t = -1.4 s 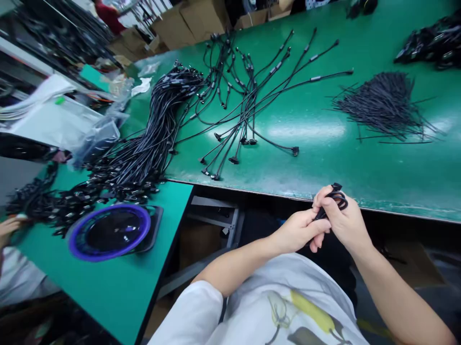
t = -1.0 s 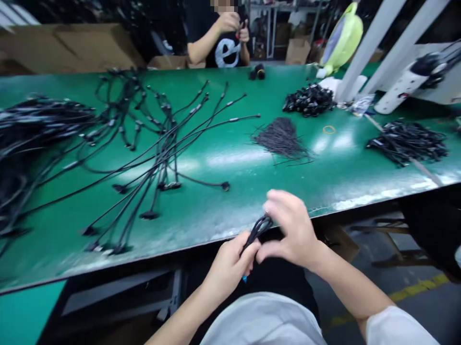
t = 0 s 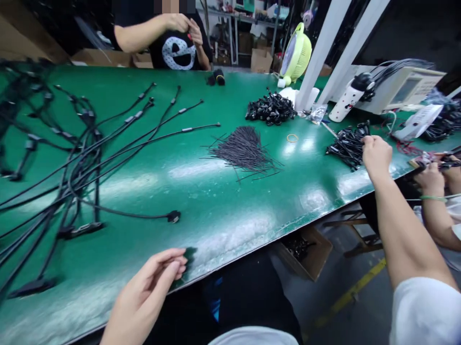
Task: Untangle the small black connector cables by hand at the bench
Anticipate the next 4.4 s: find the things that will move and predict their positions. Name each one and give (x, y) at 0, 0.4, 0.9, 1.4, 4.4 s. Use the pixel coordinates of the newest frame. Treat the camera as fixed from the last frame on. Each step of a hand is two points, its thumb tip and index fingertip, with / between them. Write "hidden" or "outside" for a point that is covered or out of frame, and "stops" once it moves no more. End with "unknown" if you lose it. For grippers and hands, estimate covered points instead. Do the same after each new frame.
black cable with angled connector: (72, 182) (72, 182) (72, 182) (60, 268) outside
left hand: (179, 263)/(180, 254) (179, 260)/(184, 254) (108, 331)/(133, 308) outside outside

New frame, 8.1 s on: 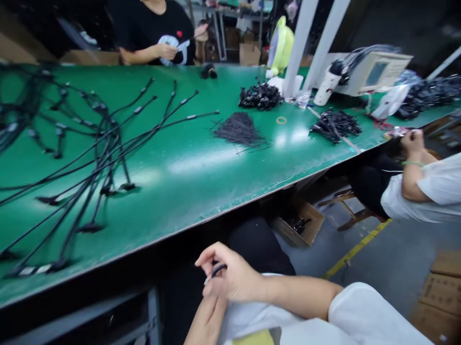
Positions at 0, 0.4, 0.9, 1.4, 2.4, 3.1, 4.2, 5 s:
black cable with angled connector: (215, 271) (210, 275) (205, 277) (206, 263) (220, 244) (211, 236) (196, 222) (202, 248)
black twist tie: hidden hidden hidden hidden hidden (258, 124) (206, 231) hidden
right hand: (198, 295)/(200, 263) (191, 243)/(190, 247) (191, 234)/(192, 241) (192, 234)/(193, 231) (223, 248)/(225, 243) (257, 121)/(258, 123) (214, 233)/(206, 235) (209, 251)/(219, 245)

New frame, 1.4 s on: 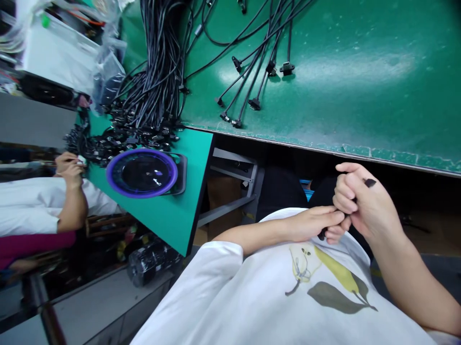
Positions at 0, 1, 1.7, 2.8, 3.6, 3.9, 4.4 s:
black cable with angled connector: (341, 213) (358, 202) (363, 191) (364, 165) (346, 196) (355, 199) (384, 190)
black twist tie: hidden hidden outside (363, 183) hidden hidden (386, 180)
left hand: (347, 213)/(344, 228) (356, 205)/(344, 211) (370, 186)/(355, 207) (358, 170)/(376, 168) (351, 198)/(361, 196) (362, 201)/(370, 198) (362, 216)/(408, 227)
right hand: (347, 175)/(341, 168) (361, 211)/(361, 204) outside (371, 192)/(361, 187) (362, 211)/(363, 206) (365, 209)/(362, 208) (403, 183)/(389, 195)

